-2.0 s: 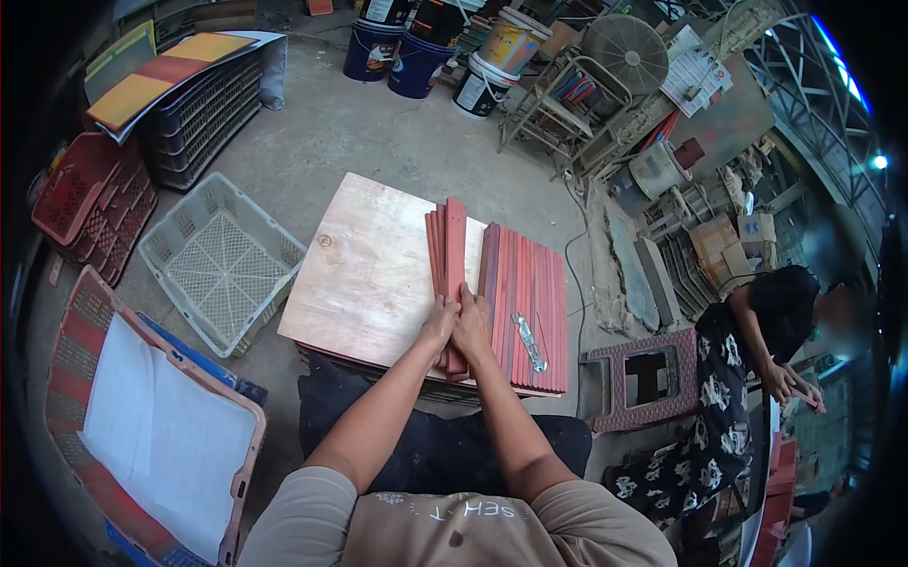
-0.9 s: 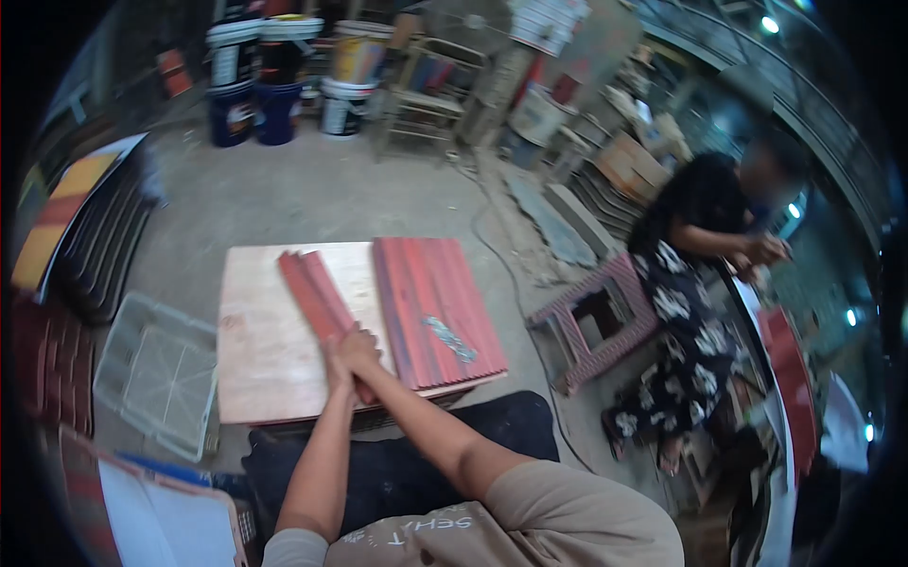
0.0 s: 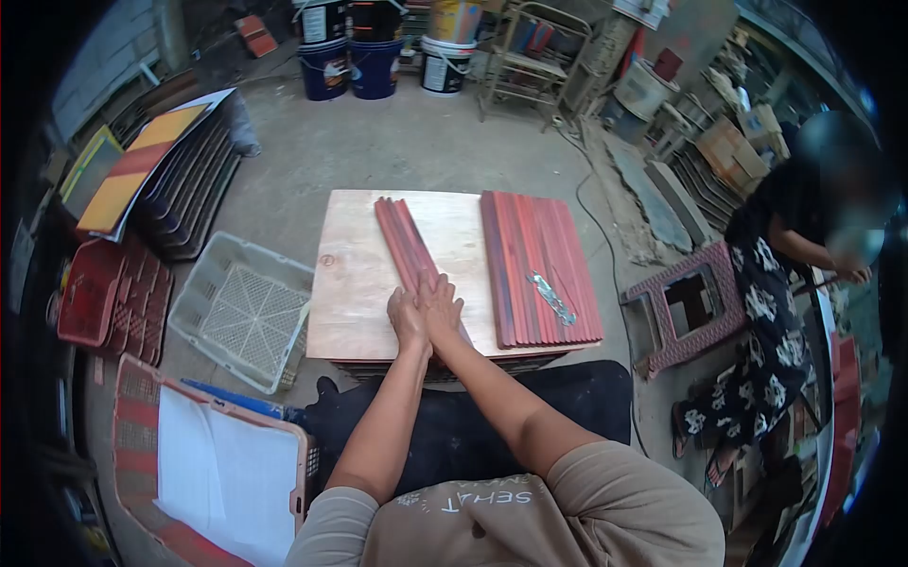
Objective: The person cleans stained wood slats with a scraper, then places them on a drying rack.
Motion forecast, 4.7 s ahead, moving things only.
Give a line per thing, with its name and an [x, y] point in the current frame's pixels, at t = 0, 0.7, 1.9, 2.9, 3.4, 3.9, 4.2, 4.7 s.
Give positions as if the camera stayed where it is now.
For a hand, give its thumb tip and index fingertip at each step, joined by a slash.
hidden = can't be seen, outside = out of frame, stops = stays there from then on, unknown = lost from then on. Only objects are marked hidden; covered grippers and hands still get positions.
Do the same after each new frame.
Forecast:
small bundle of red wood slats: [416, 266] [450, 209] [466, 223] [471, 264] [470, 268] hidden hidden hidden
left hand: [406, 291]/[412, 289] [385, 282]/[376, 269] [501, 238]/[500, 168] [418, 283]/[417, 274] [465, 306]/[464, 296] [471, 310]/[459, 283] [473, 310]/[462, 283] [466, 312]/[462, 294]
right hand: [412, 303]/[428, 269] [430, 262]/[480, 218] [455, 272]/[499, 234] [461, 259]/[489, 247] [463, 257]/[486, 246] [509, 340]/[517, 311] [556, 309]/[561, 298] [585, 293]/[586, 290]

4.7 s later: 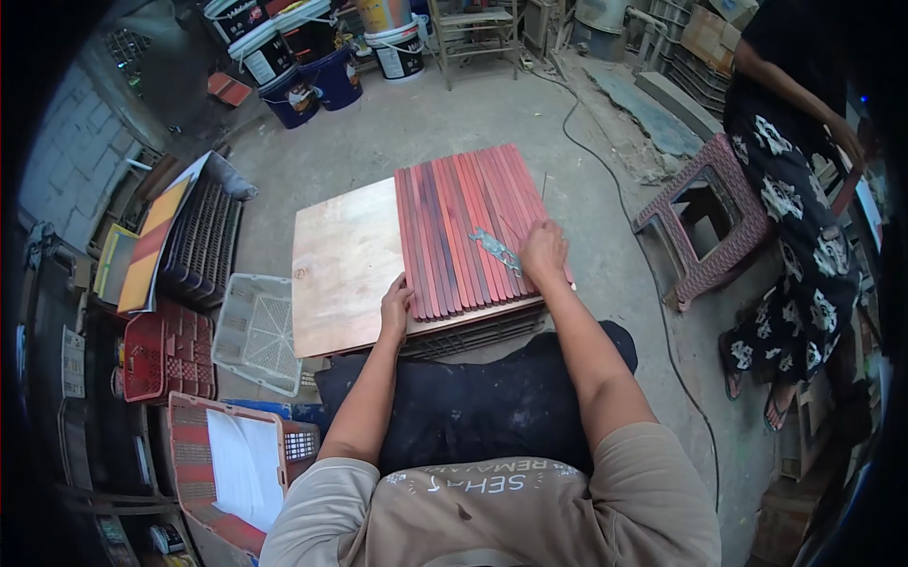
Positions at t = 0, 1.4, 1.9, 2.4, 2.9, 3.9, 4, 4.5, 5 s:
row of red stained wood slats: [475, 231] [449, 237] [440, 240] stops
flat metal wrench: [497, 249] [497, 249] [497, 249] [497, 249] [497, 249] [497, 249] [497, 249] [497, 249] [444, 257]
long thin nail: [543, 187] [543, 187] [543, 187] [543, 187] [546, 183] hidden hidden [346, 261] [297, 274]
left hand: [408, 289]/[408, 272] [377, 272]/[380, 258] [368, 277]/[373, 261] [369, 276]/[373, 261] [368, 282]/[368, 267] [375, 266]/[366, 245] [384, 264]/[385, 247] [371, 272]/[376, 272] [326, 275]/[328, 275]
right hand: [534, 236]/[537, 232] [509, 237]/[513, 218] [498, 240]/[504, 220] [515, 226]/[525, 213] [541, 197]/[544, 200] [454, 214]/[444, 208] [414, 248]/[414, 246] [385, 287]/[396, 285] [462, 264]/[469, 259]

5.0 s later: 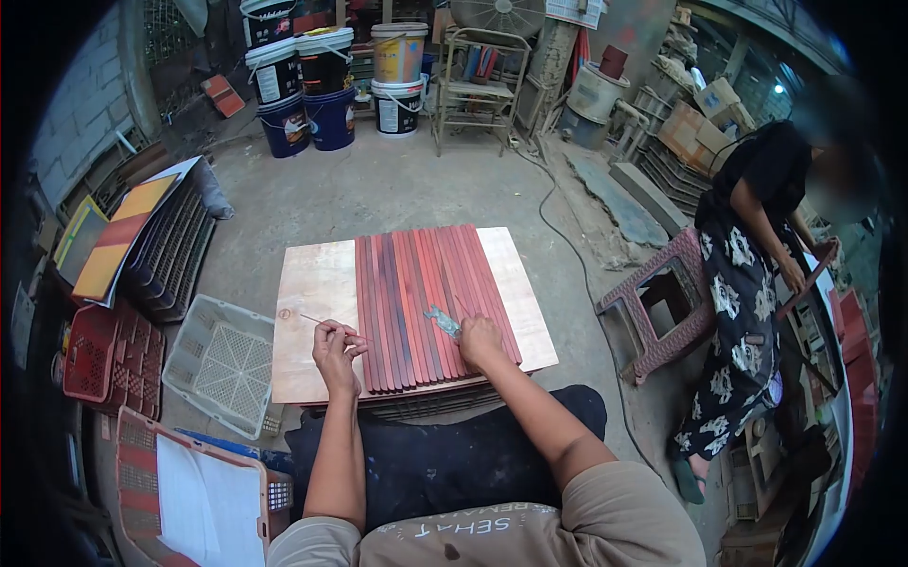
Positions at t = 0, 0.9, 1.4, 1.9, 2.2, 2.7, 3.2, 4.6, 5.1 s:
flat metal wrench: [448, 326] [576, 282] [589, 276] [579, 277] [563, 278] [526, 255] [517, 252] [516, 257] [529, 244]
long thin nail: [321, 322] [474, 235] [509, 251] [506, 257] [504, 263] stops
left hand: [340, 327]/[341, 327] [480, 249]/[480, 249] [504, 263]/[505, 262] [503, 273]/[502, 273] stops
right hand: [462, 334]/[468, 330] [587, 285]/[576, 287] [601, 283]/[589, 285] [588, 286]/[578, 288] [571, 290]/[566, 287] [551, 264]/[545, 270] [541, 257]/[539, 265] [553, 241]/[555, 250] [552, 255]/[550, 262]

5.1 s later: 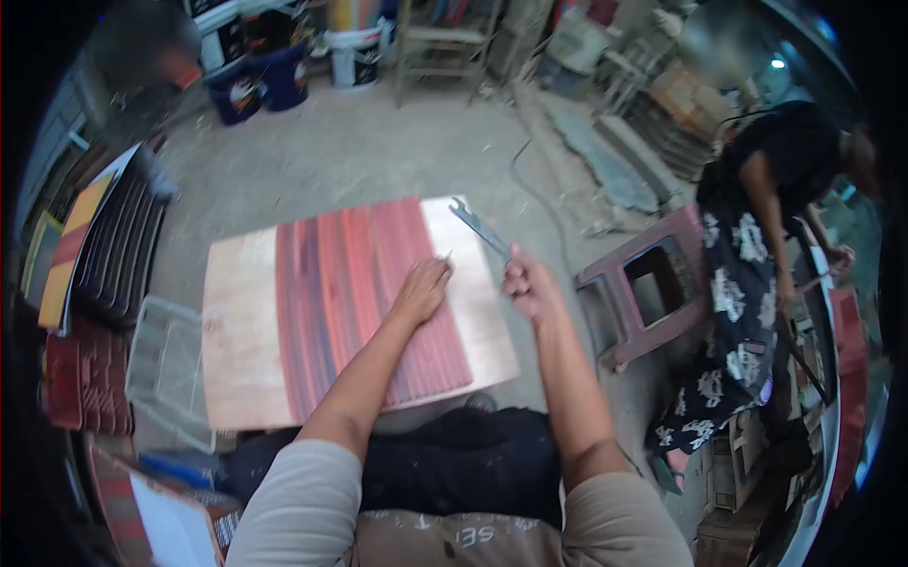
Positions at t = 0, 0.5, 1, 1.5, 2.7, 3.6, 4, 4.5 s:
flat metal wrench: [482, 231] [489, 309] [400, 348] [354, 368] [383, 352] [368, 332] [360, 339] [362, 344]
long thin nail: hidden hidden hidden hidden [250, 307] [284, 323] [321, 353] [339, 365]
left hand: [446, 273]/[445, 272] [395, 287]/[390, 263] [282, 350]/[285, 338] [291, 373]/[298, 351] [247, 309]/[254, 311] [272, 322]/[282, 324] [297, 353]/[304, 348] [321, 375]/[320, 363]
right hand: [513, 248]/[510, 257] [465, 339]/[458, 337] [420, 359]/[423, 356] [362, 387]/[369, 387] [384, 361]/[380, 364] [350, 369]/[350, 356] [345, 375]/[350, 373] [352, 373]/[354, 374]

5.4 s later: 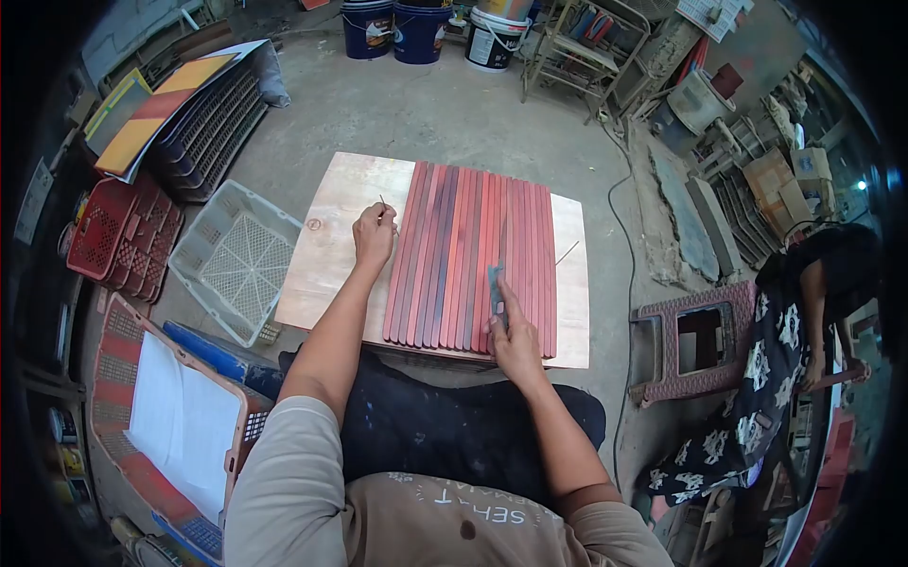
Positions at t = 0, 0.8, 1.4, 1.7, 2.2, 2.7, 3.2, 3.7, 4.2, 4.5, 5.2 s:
flat metal wrench: [497, 295] [472, 294] [420, 210] [413, 197] [406, 203] [419, 197] [457, 172] [424, 197] [417, 201] [418, 202] [325, 313]
long thin nail: [383, 204] [400, 213] [401, 204] [398, 207] [398, 212] [395, 209] [397, 212] [397, 210] [398, 212] [397, 211] hidden
left hand: [389, 211]/[392, 216] [402, 225]/[400, 223] [399, 225]/[398, 221] [398, 225]/[397, 223] [398, 225]/[397, 222] [398, 226]/[399, 224] [398, 222]/[399, 221] [398, 225]/[399, 225] [399, 224]/[400, 224] [399, 225]/[398, 224] [345, 340]/[351, 310]
right hand: [499, 321]/[506, 279] [490, 309]/[487, 310] [452, 222]/[444, 229] [443, 211]/[440, 220] [446, 206]/[443, 220] [455, 191]/[456, 205] [458, 192]/[460, 205] [461, 190]/[464, 204] [449, 192]/[455, 205] [454, 193]/[456, 206] [428, 370]/[418, 361]

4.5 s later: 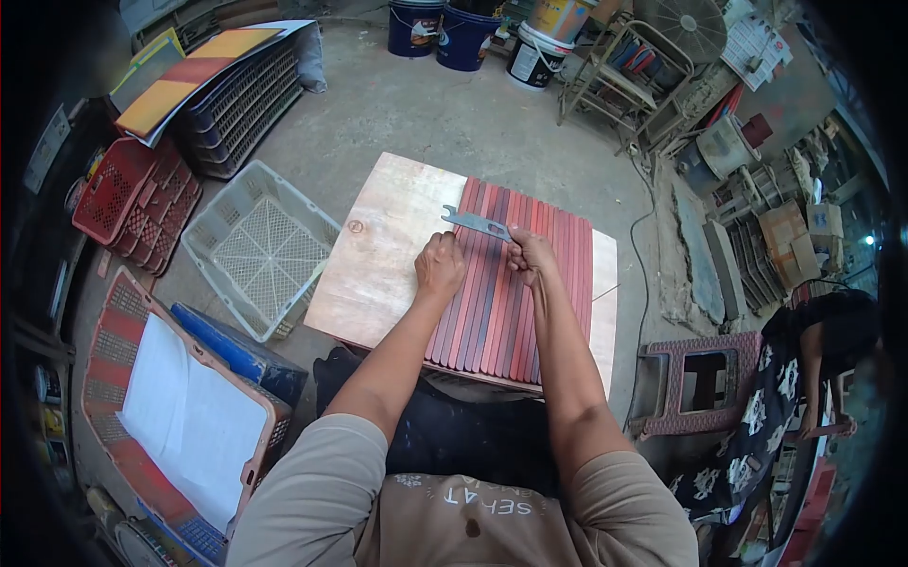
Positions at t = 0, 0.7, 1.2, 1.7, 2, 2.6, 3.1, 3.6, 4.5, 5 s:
flat metal wrench: [478, 224] [397, 341] [168, 413] [202, 437] [202, 437] [202, 437] [202, 437] hidden hidden hidden
plywood board: [472, 269] [472, 269] [472, 269] [472, 269] [472, 269] [472, 269] [472, 269] [472, 269] [483, 270] [468, 298]
left hand: [454, 244]/[452, 243] [419, 372]/[426, 340] [177, 402]/[176, 407] [157, 369]/[156, 365] [305, 330]/[301, 295] [465, 326]/[448, 289] [517, 317]/[521, 281] [520, 304]/[528, 277] [338, 273]/[327, 271] [350, 255]/[332, 253]
right hand: [517, 222]/[516, 235] [488, 403]/[475, 392] [473, 450]/[463, 441] [557, 422]/[551, 414] [603, 369]/[608, 358] [579, 361]/[592, 341] [534, 311]/[554, 286] [529, 294]/[541, 270] [625, 358]/[631, 357] [613, 339]/[616, 339]

